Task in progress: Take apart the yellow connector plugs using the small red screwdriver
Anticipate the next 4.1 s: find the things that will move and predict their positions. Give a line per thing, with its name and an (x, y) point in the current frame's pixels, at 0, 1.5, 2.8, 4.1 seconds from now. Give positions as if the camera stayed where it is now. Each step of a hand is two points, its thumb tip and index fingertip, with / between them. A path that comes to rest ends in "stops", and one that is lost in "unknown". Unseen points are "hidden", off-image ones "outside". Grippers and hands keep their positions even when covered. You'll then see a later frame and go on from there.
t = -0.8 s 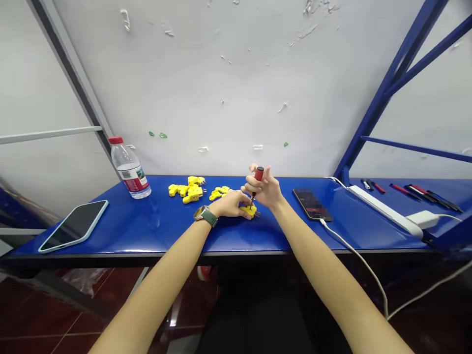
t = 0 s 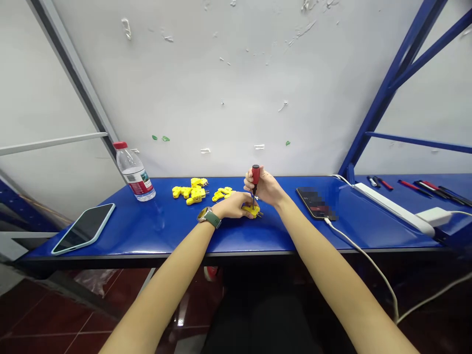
small red screwdriver: (255, 181) (265, 174) (273, 171) (251, 189)
yellow connector plug body with prongs: (252, 211) (253, 211) (252, 201) (242, 189)
yellow plug cover shell: (251, 209) (253, 209) (252, 199) (242, 187)
left hand: (254, 218)/(256, 210) (255, 214)/(253, 206) (246, 196)/(249, 200) (239, 188)/(238, 190)
right hand: (256, 162)/(254, 174) (272, 156)/(266, 164) (285, 153)/(274, 164) (247, 193)/(245, 187)

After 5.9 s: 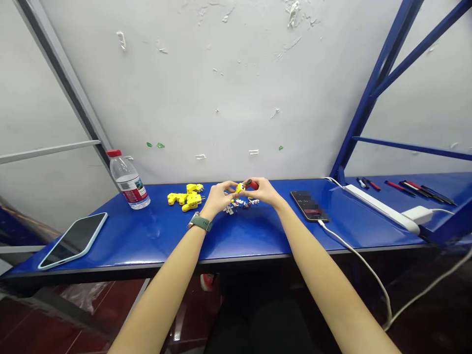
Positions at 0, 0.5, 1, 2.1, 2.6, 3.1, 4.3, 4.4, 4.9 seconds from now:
yellow connector plug body with prongs: (241, 189) (245, 201) (246, 215) stops
yellow plug cover shell: (238, 188) (220, 185) hidden hidden hidden hidden hidden hidden hidden
left hand: (241, 194)/(239, 187) (222, 189)/(220, 186) (243, 206)/(241, 202) (252, 219)/(245, 216) stops
right hand: (239, 193)/(242, 190) (247, 206)/(248, 200) (253, 178)/(250, 183) (253, 178)/(248, 182) (253, 181)/(250, 185) (252, 174)/(246, 184) (253, 168)/(245, 176) (258, 165)/(250, 176) (266, 163)/(264, 185)

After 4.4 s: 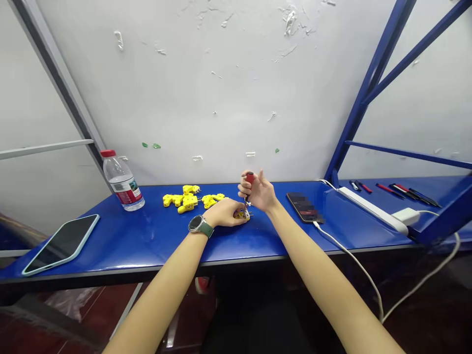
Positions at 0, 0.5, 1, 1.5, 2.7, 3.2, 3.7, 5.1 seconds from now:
small red screwdriver: (249, 185) (259, 185) (254, 189) (243, 191) (245, 191) (252, 186) (252, 187) (241, 193)
right hand: (255, 168)/(247, 179) (263, 166)/(261, 188) (251, 170)/(256, 190) (246, 172)/(245, 182) (246, 171)/(240, 182) (257, 167)/(252, 184) (258, 168)/(253, 185) (246, 179)/(242, 186)

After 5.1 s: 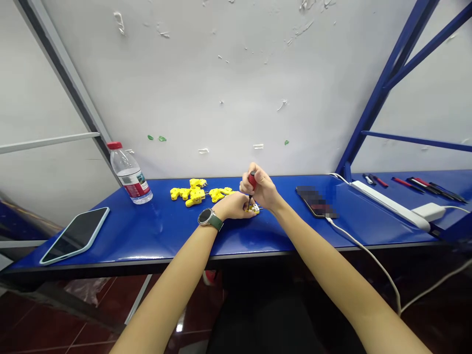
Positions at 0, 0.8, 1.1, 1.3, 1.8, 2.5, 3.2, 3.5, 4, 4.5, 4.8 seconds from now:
small red screwdriver: (251, 185) (250, 183) (252, 185) (249, 185) (246, 187) (255, 181) (252, 178) (269, 174) (263, 178) stops
right hand: (257, 170)/(252, 178) (252, 167)/(246, 180) (258, 178)/(248, 182) (256, 168)/(249, 184) (252, 174)/(244, 185) (254, 161)/(247, 173) (256, 161)/(246, 171) (279, 151)/(267, 173) (269, 155)/(263, 177) (261, 156)/(258, 178) (265, 158)/(256, 173)

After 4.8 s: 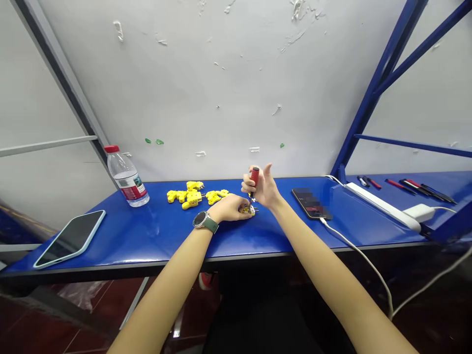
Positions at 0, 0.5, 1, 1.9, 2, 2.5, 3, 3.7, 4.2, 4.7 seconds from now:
small red screwdriver: (254, 181) (250, 181) (252, 180) (260, 172) (258, 177) (252, 182) (251, 185) (249, 186) stops
left hand: (253, 216)/(242, 214) (253, 216)/(243, 214) (251, 216)/(245, 209) (249, 204)/(247, 206) (246, 196)/(244, 198) (242, 186)/(237, 188) (239, 189)/(238, 193) (234, 190)/(233, 198) (239, 194)/(239, 198) (244, 202)/(242, 203)
right hand: (260, 161)/(252, 175) (252, 167)/(244, 170) (252, 165)/(241, 173) (255, 166)/(253, 177) (248, 174)/(250, 181) (236, 187)/(239, 188) (240, 191)/(242, 191) (244, 193)/(241, 192) (244, 194)/(242, 192) (244, 195)/(250, 198)

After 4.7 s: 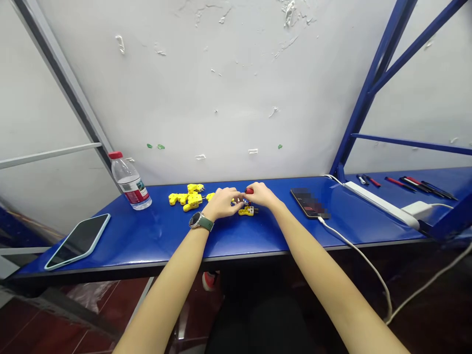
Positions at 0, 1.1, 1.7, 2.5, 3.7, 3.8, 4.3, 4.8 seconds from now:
small red screwdriver: (250, 191) (262, 179) (252, 184) (249, 183) (250, 180) (248, 180) (243, 184) (249, 182)
left hand: (243, 204)/(241, 204) (253, 216)/(250, 211) (253, 215)/(249, 211) stops
right hand: (243, 196)/(249, 199) (262, 164)/(262, 180) (254, 169)/(251, 178) (252, 167)/(249, 176) (252, 167)/(250, 177) (251, 167)/(244, 178) (247, 170)/(243, 183) (251, 167)/(247, 182)

